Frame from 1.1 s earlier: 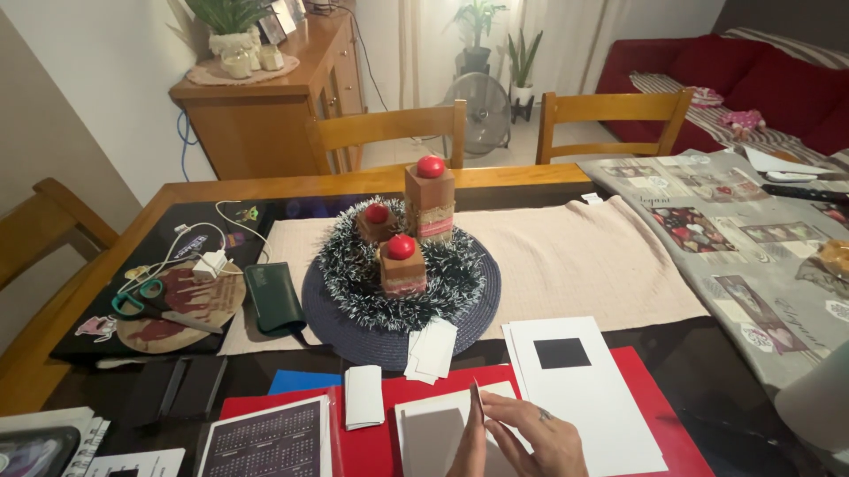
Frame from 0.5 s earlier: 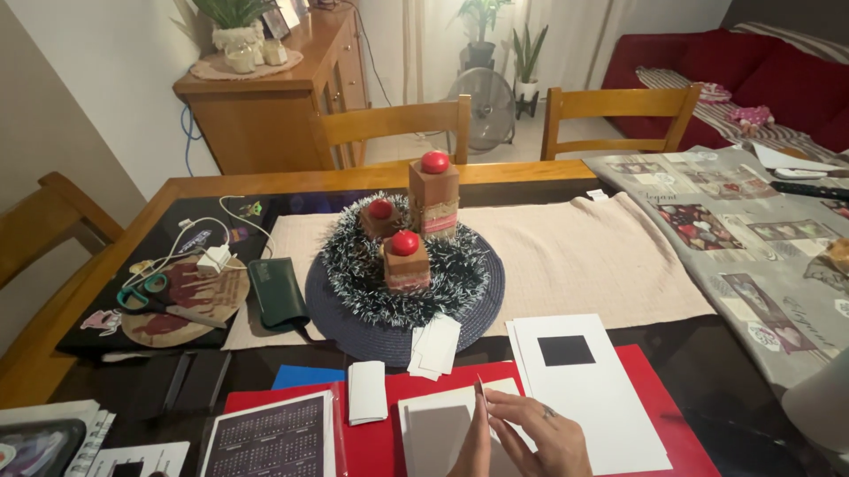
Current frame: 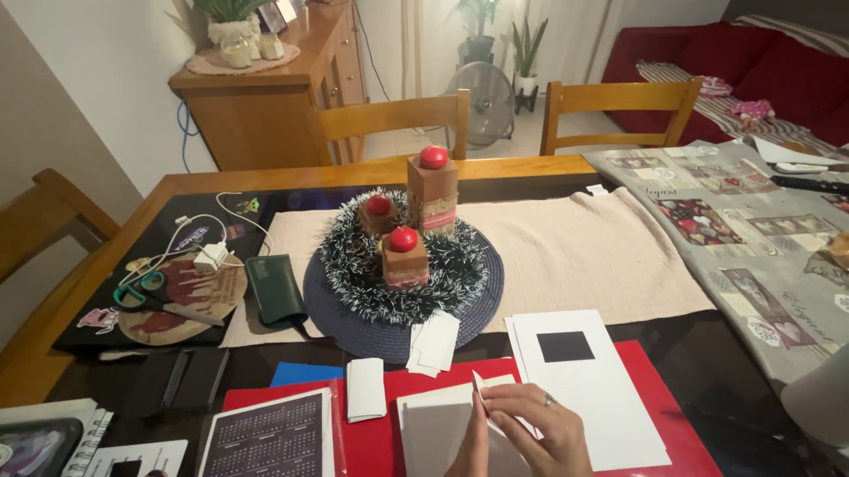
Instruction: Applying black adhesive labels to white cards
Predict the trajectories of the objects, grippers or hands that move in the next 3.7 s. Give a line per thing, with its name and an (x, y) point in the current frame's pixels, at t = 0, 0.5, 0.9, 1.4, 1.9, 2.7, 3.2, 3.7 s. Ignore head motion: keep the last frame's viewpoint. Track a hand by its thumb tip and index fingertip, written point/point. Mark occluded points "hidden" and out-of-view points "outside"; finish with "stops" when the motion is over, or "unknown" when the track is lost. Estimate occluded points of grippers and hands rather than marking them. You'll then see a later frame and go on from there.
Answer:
left hand: (448, 426)/(475, 392) (446, 415)/(475, 396) (446, 432)/(465, 402) (458, 426)/(476, 397) (474, 424)/(477, 396) (482, 427)/(489, 394) (473, 424)/(485, 395) (490, 422)/(490, 390)

